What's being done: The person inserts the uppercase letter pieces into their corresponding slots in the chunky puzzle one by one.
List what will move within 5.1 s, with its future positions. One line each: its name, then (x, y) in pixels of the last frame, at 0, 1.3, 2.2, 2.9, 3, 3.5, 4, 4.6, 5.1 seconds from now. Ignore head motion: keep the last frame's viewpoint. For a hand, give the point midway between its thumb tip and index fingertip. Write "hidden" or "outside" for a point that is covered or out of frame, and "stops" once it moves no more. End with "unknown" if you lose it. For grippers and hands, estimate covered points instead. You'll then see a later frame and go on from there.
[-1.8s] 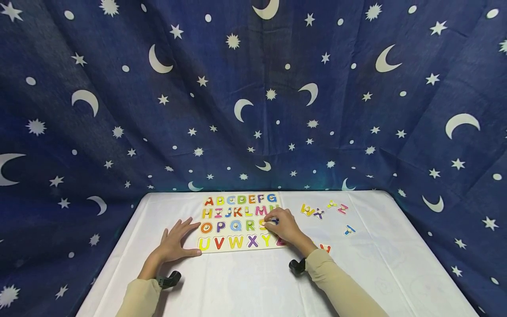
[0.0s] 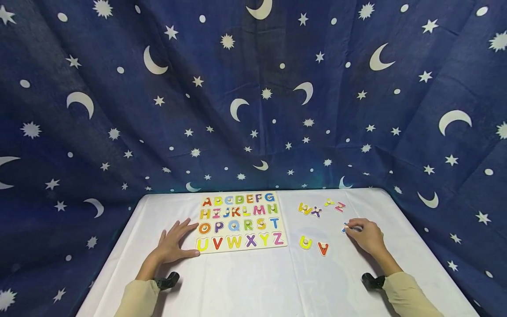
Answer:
blue letter T piece: (347, 228) (274, 219) stops
yellow letter U piece: (306, 242) (306, 242) (306, 242) (306, 242) (306, 242) (306, 242) (305, 241) (263, 231) (224, 238)
right hand: (350, 230) (276, 223) (276, 224) (286, 224) (290, 226) (307, 244) (307, 245) (264, 233) (223, 240)

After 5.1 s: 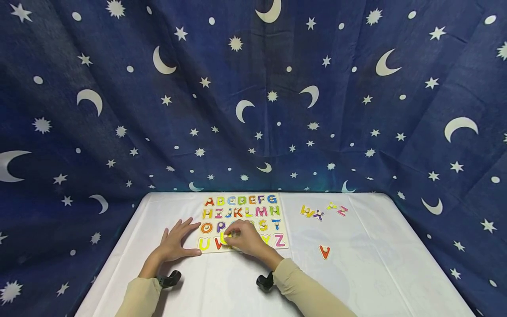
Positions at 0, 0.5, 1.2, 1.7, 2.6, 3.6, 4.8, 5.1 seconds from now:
yellow letter U piece: (226, 238) (205, 242) stops
red letter V piece: (325, 252) (325, 252) (325, 252) (325, 252) (325, 252) (318, 244) (219, 241) (219, 242)
right hand: (225, 240) (207, 243) (203, 246) (214, 240) (322, 245) (319, 245) (219, 241) (218, 243)

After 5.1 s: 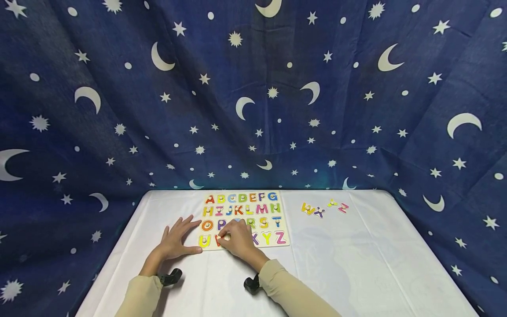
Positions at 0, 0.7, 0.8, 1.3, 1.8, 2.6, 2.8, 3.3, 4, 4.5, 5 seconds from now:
yellow-orange letter W piece: (308, 209) (308, 209) (308, 209) (308, 209) (308, 209) (308, 208) (308, 208) (299, 204) (252, 222) (236, 239) (236, 239)
right hand: (218, 241) (219, 241) (221, 239) (261, 215) (301, 207) (311, 210) (311, 210) (301, 206) (254, 225) (238, 242) (237, 242)

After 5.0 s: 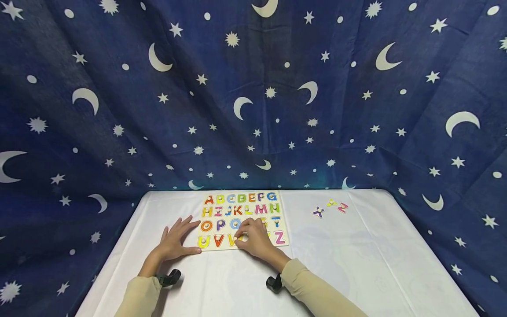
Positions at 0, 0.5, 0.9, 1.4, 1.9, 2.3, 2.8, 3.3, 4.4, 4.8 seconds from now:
purple letter X piece: (318, 211) (318, 211) (318, 211) (318, 211) (319, 211) (319, 210) (298, 212) (265, 230) (251, 238) (252, 238)
right hand: (236, 242) (241, 234) (281, 214) (319, 209) (323, 213) (323, 212) (301, 213) (268, 230) (252, 240) (256, 233)

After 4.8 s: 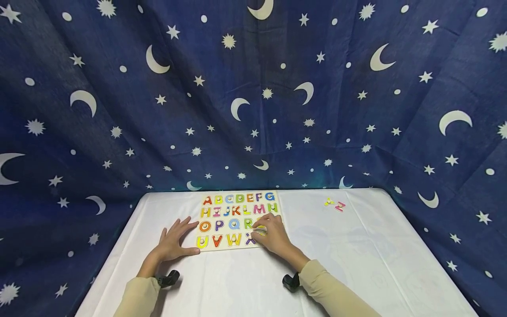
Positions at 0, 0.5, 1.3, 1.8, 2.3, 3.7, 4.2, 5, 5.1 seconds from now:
yellow letter Y piece: (329, 203) (329, 203) (329, 202) (328, 202) (322, 201) (263, 233) stops
right hand: (255, 233) (300, 203) (332, 204) (333, 204) (326, 201) (266, 236) (265, 239) (281, 223) (292, 217)

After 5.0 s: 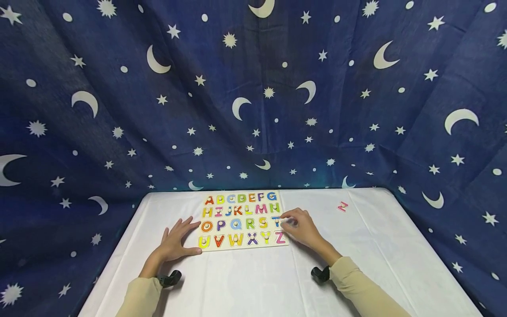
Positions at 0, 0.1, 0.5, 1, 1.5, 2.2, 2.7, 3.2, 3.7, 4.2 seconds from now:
pink letter Z piece: (342, 206) (342, 206) (342, 206) (342, 207) (342, 205) (333, 207) (298, 222) (282, 233) (280, 236) (279, 236)
right hand: (283, 223) (294, 217) (335, 206) (344, 207) (346, 207) (336, 208) (300, 222) (284, 234) (280, 238) (280, 238)

